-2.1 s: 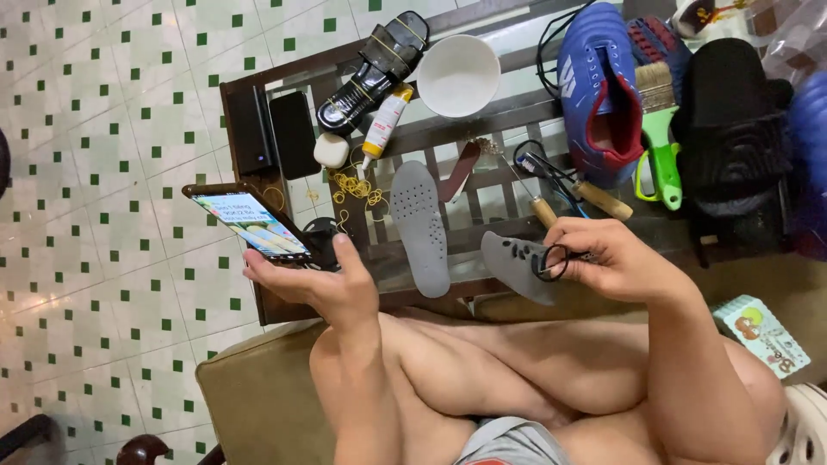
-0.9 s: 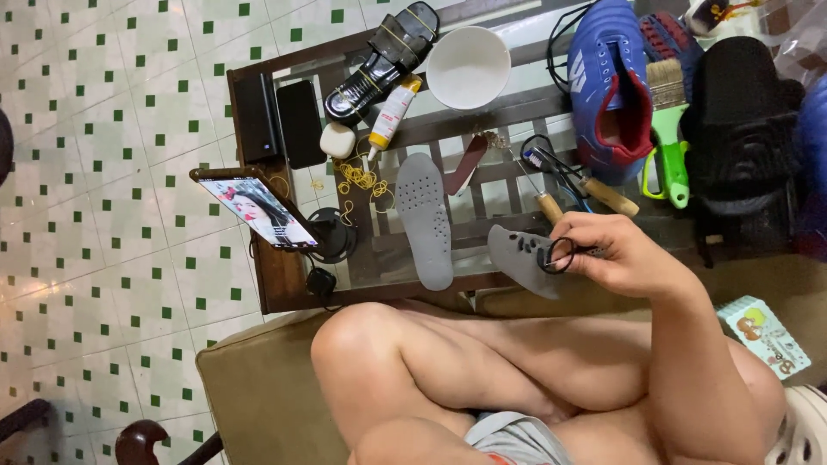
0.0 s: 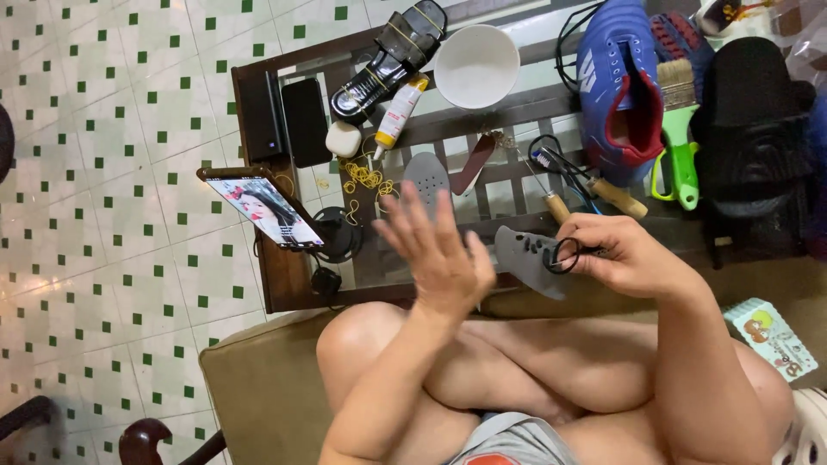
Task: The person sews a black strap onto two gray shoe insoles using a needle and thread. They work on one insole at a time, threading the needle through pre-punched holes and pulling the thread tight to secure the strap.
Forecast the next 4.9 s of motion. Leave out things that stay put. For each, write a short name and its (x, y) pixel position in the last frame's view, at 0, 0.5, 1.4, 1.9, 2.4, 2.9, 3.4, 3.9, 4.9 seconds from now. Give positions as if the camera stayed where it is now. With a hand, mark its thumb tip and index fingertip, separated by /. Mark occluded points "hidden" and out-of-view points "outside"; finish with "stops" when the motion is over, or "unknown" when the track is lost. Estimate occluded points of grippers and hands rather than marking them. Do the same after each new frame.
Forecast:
gray insole-shaped piece with lace holes: (531, 262) (533, 264) (533, 263) (534, 260) (539, 258) (543, 282) (529, 259) (514, 250) (521, 242)
black lace strap: (561, 254) (563, 256) (564, 255) (566, 253) (570, 255) (561, 263) (555, 239) (521, 204) (515, 197)
thin metal needle tool: hidden hidden hidden hidden hidden hidden hidden (572, 230) (534, 220)
left hand: (469, 232)/(440, 191) (344, 245)/(271, 254) (420, 247)/(370, 227) unknown
right hand: (569, 270)/(566, 266) (572, 270)/(568, 268) (570, 271)/(567, 267) (576, 268)/(572, 265) (580, 265)/(569, 255) (563, 271)/(569, 276) (573, 227)/(568, 238) (574, 235)/(565, 226) (533, 216)/(538, 206)

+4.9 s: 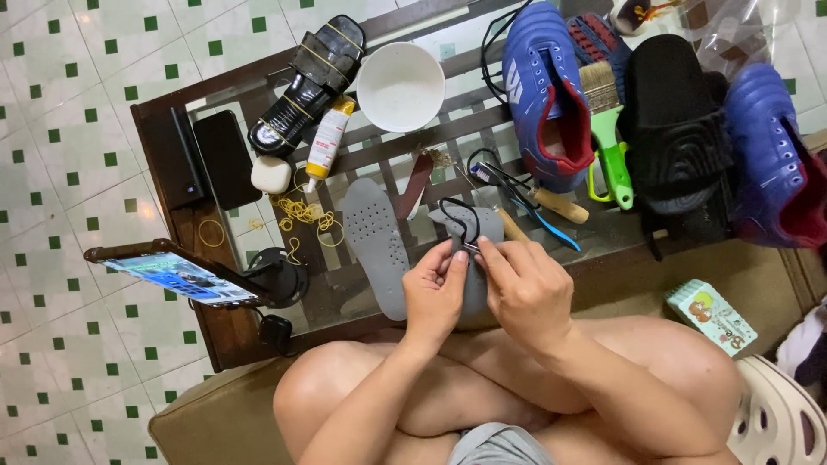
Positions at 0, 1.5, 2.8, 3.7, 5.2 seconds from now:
gray insole-shaped piece with lace holes: (474, 265) (481, 270) (483, 266) (481, 260) (494, 308)
black lace strap: (461, 225) (465, 228) (478, 228) (471, 218) (498, 264)
thin metal needle tool: (481, 252) (486, 247) (489, 257) (494, 245) (514, 306)
left hand: (457, 257)/(461, 244) (461, 254)/(466, 245) (478, 253)/(480, 250) (463, 246)/(468, 243) (484, 286)/(490, 283)
right hand: (479, 248)/(483, 237) (509, 254)/(486, 232) (489, 252)/(492, 253) (502, 251)/(503, 244) (518, 308)/(522, 309)

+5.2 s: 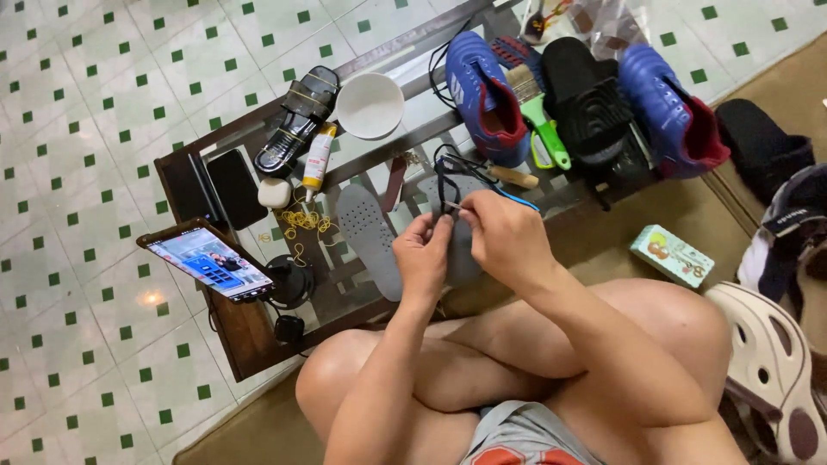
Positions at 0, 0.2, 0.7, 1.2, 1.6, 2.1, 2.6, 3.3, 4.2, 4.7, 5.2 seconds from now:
gray insole-shaped piece with lace holes: (456, 235) (461, 243) (455, 234) (444, 224) (440, 218) (437, 224) (431, 223) (434, 219) (437, 223) stops
black lace strap: (447, 189) (447, 201) (442, 196) (435, 184) (432, 186) (433, 186) (427, 185) stops
thin metal needle tool: (460, 208) (462, 203) (458, 219) (447, 204) (440, 207) (440, 206) (431, 207) (433, 207) stops
left hand: (444, 217)/(450, 217) (447, 223)/(452, 223) (441, 218)/(446, 213) (435, 211)/(437, 204) (430, 216)/(433, 211) (425, 216)/(423, 214) (424, 217)/(425, 213) (425, 220)/(424, 213) (426, 221)/(430, 215) stops
right hand: (462, 207)/(467, 209) (468, 207)/(474, 206) (459, 224)/(461, 216) (446, 209)/(446, 202) (441, 209)/(444, 212) (440, 209)/(439, 206) (431, 209)/(430, 204) (430, 203)/(431, 207) (435, 209)/(435, 203) (434, 202)/(437, 206) (439, 209)/(439, 204)

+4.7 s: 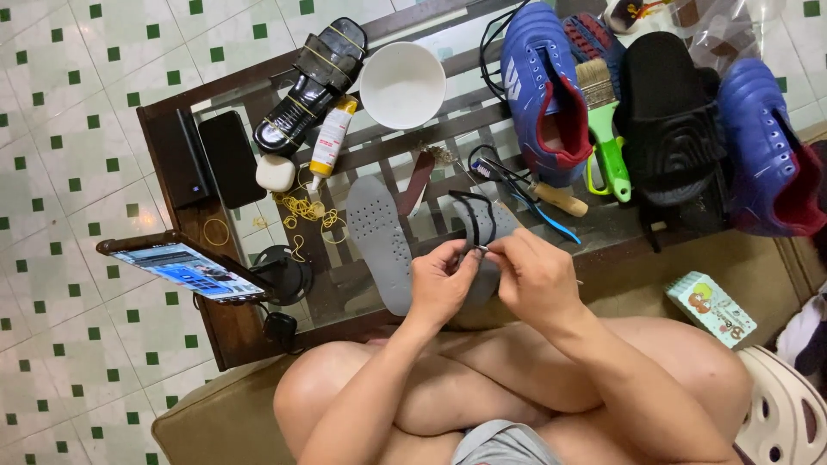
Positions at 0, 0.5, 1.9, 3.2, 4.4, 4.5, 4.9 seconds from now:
gray insole-shaped piece with lace holes: (479, 253) (477, 256) (474, 255) (472, 299) stops
black lace strap: (477, 220) (473, 217) (470, 216) (479, 245) (484, 249) (478, 245) (478, 243)
thin metal needle tool: (491, 251) (489, 248) (488, 247) (499, 260) (500, 257) (501, 262) (502, 274)
left hand: (473, 255)/(478, 249) (465, 253)/(470, 245) (469, 253)/(472, 245) (469, 281)/(470, 281) (478, 288)/(476, 290) stops
right hand: (487, 247)/(489, 251) (489, 252)/(490, 245) (484, 252)/(488, 246) (496, 259)/(504, 262) (500, 249)/(507, 261) (498, 256)/(511, 261) (493, 272)/(508, 275)

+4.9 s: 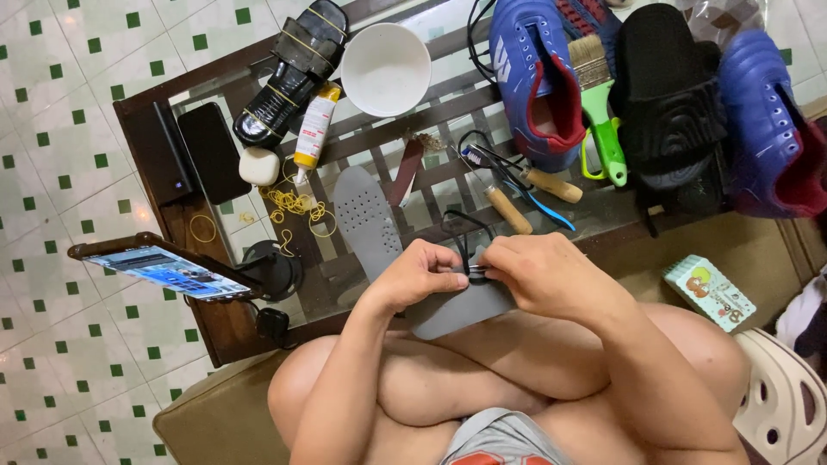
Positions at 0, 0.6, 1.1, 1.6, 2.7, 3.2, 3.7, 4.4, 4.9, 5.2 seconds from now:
black lace strap: (467, 236) (465, 239) (468, 238) (461, 233) (461, 231) (461, 228) (472, 231) (460, 225) (472, 229) (463, 216)
thin metal needle tool: (491, 270) (489, 273) (516, 255) (514, 261) (516, 254) (513, 259) (521, 247) (514, 259) (526, 245) (517, 255)
right hand: (482, 268)/(498, 271) (482, 272)/(496, 275) (495, 246)/(496, 262) (479, 264)/(496, 265) (484, 256)/(504, 261) (476, 258)/(493, 268) (486, 238)/(494, 252) (477, 256)/(491, 267) (488, 232)/(494, 248) (479, 257)/(498, 263)

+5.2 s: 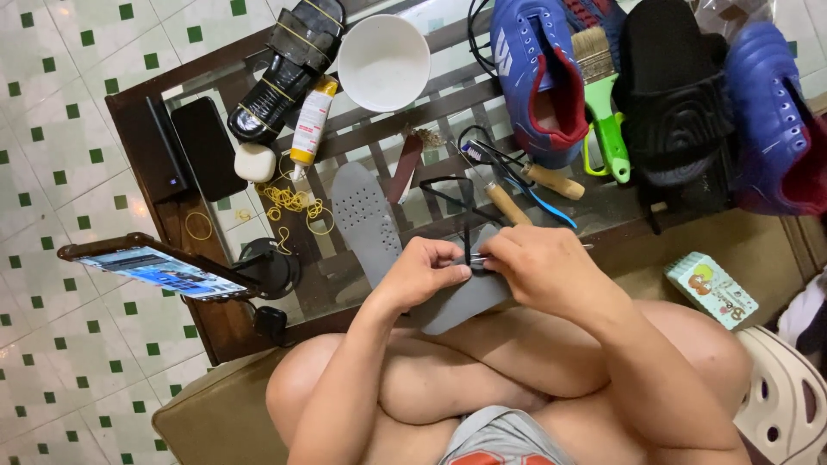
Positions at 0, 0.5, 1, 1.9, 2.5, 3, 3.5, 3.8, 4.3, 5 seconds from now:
thin metal needle tool: (519, 253) (518, 256) (530, 242) (524, 249) (523, 248) (518, 255) (534, 238) (525, 250) stops
right hand: (481, 255)/(501, 261) (486, 253)/(494, 266) (495, 231)/(497, 248) (491, 239)/(500, 262) (488, 258)/(509, 258) (488, 248)/(496, 268) (495, 230)/(499, 241) (480, 258)/(505, 262) (486, 245)/(499, 265) (486, 256)/(510, 261)

